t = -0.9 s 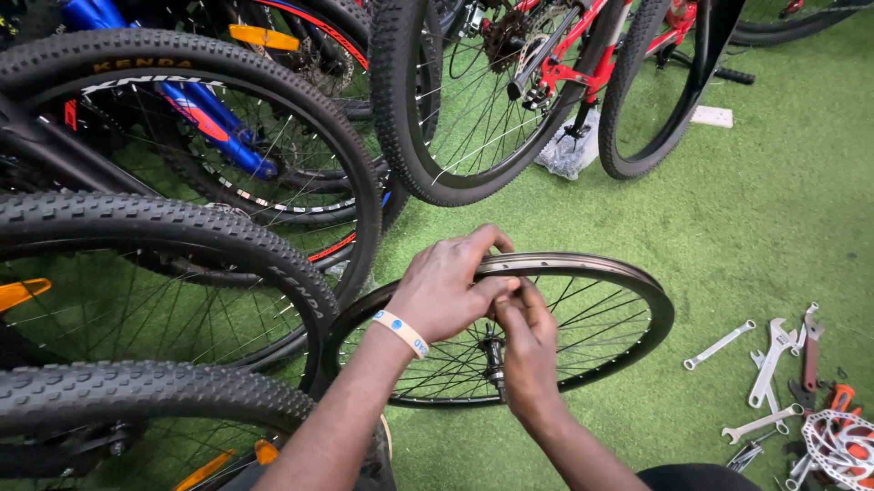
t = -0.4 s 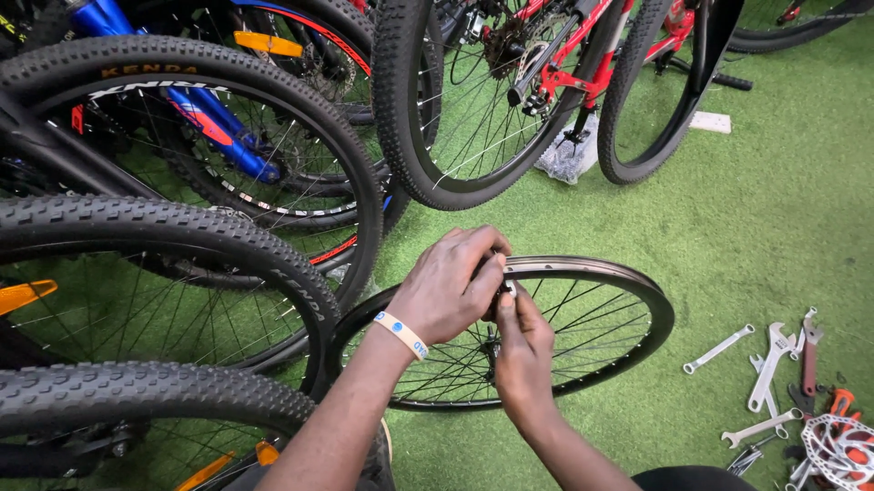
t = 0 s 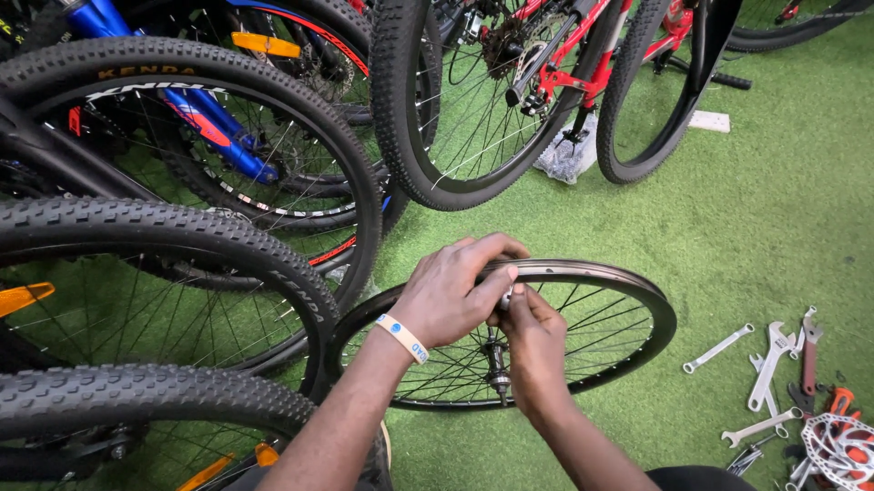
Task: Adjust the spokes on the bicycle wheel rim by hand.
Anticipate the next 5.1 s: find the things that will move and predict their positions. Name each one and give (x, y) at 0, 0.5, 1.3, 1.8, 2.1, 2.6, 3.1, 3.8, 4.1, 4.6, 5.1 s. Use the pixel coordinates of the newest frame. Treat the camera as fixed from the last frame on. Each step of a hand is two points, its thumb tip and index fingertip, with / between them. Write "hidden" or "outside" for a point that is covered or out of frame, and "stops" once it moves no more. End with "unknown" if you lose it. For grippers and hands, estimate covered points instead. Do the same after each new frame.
left hand: (513, 272)/(522, 259) (515, 267)/(506, 265) (510, 264)/(507, 265) (521, 265)/(504, 258) (521, 266)/(519, 251) (513, 265)/(507, 261) (516, 267)/(520, 251) (522, 264)/(506, 251) (525, 269)/(521, 257) (520, 266)/(507, 266) (520, 269)/(522, 250)
right hand: (514, 287)/(493, 305) (485, 299)/(494, 275) (495, 294)/(477, 289) (504, 292)/(481, 283) (519, 287)/(494, 290) (485, 303)/(504, 272) (514, 285)/(489, 290) (509, 292)/(505, 269) (521, 284)/(498, 290) (480, 307)/(495, 265) (520, 285)/(495, 304)

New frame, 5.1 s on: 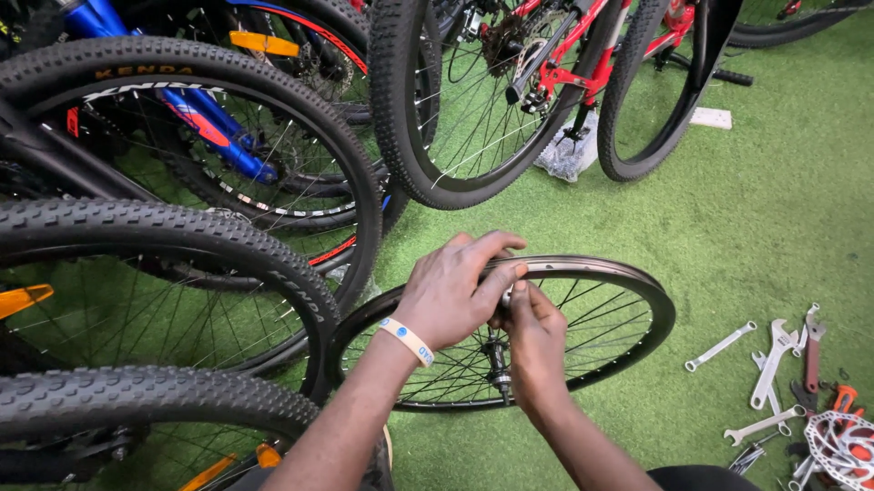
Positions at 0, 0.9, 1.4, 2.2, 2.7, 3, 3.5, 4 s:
black spoked bicycle wheel without tire: (503, 334) (500, 332) (500, 333) (499, 332) (485, 328) stops
small round silver spoke wrench: (507, 296) (505, 296) (504, 291) (508, 287) (496, 292) (509, 285) stops
left hand: (518, 267)/(521, 248) (516, 264)/(515, 255) (514, 260)/(513, 252) (519, 256)/(501, 245) (493, 246)/(505, 242) (482, 243)/(497, 241) (485, 247)/(500, 248) (488, 250)/(501, 249)
right hand: (519, 282)/(494, 302) (513, 286)/(494, 300) (505, 281)/(470, 282) (502, 291)/(484, 279) (500, 292)/(489, 278) (508, 284)/(508, 272) (516, 276)/(519, 262) (519, 277)/(516, 270)

